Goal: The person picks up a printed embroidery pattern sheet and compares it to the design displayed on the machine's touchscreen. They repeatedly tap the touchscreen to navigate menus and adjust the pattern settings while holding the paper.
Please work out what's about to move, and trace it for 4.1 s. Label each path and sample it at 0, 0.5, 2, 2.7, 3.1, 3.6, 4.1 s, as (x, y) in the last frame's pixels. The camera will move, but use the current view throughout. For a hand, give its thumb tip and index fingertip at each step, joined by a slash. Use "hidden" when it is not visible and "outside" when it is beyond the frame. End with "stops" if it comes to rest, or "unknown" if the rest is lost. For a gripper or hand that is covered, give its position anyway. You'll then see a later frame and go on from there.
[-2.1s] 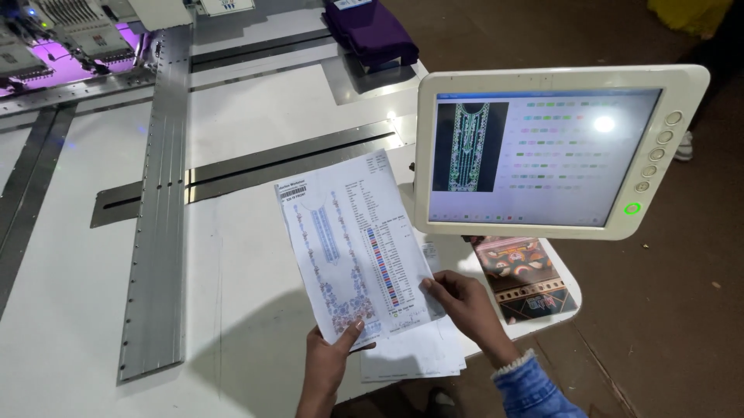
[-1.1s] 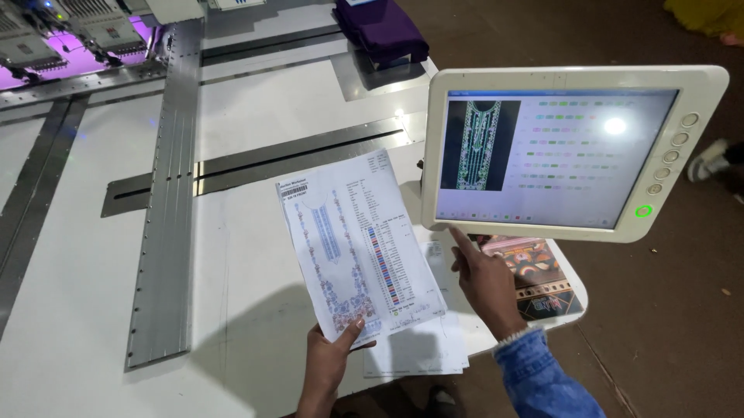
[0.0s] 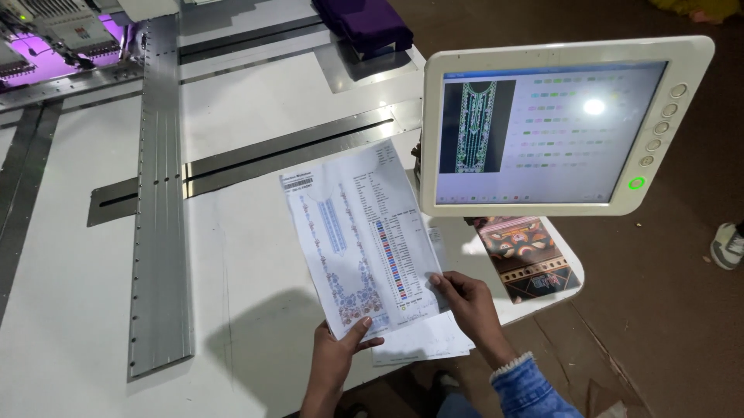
right hand: (433, 279)/(425, 284) (479, 245)/(489, 205) (447, 269)/(438, 262) (449, 242)/(454, 208) (430, 273)/(437, 294) (438, 275)/(438, 293) (445, 255)/(446, 224)

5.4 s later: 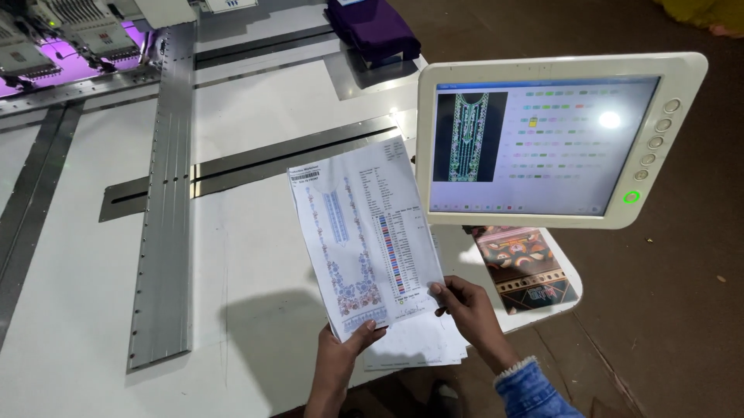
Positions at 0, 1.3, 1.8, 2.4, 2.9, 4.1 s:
printed embroidery pattern sheet: (366, 236) (370, 234) (356, 224) (361, 225) (349, 232) (330, 230)
left hand: (376, 320)/(369, 305) (371, 314)/(367, 303) (374, 308)/(367, 300) (384, 307)/(373, 300) (375, 313)/(364, 302) (351, 311)/(339, 300)
right hand: (433, 286)/(429, 294) (492, 253)/(506, 215) (536, 256)/(547, 225) (567, 250)/(588, 213) (512, 253)/(532, 219) (481, 254)/(490, 215)

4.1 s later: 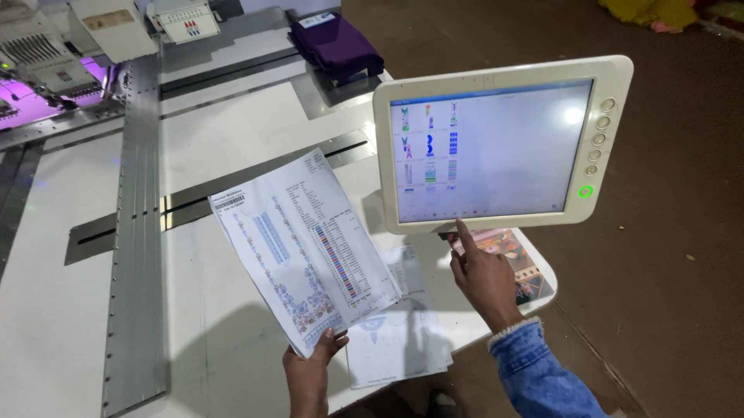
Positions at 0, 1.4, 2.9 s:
right hand: (456, 257)/(461, 218) (430, 266)/(433, 226) (498, 252)/(516, 219)

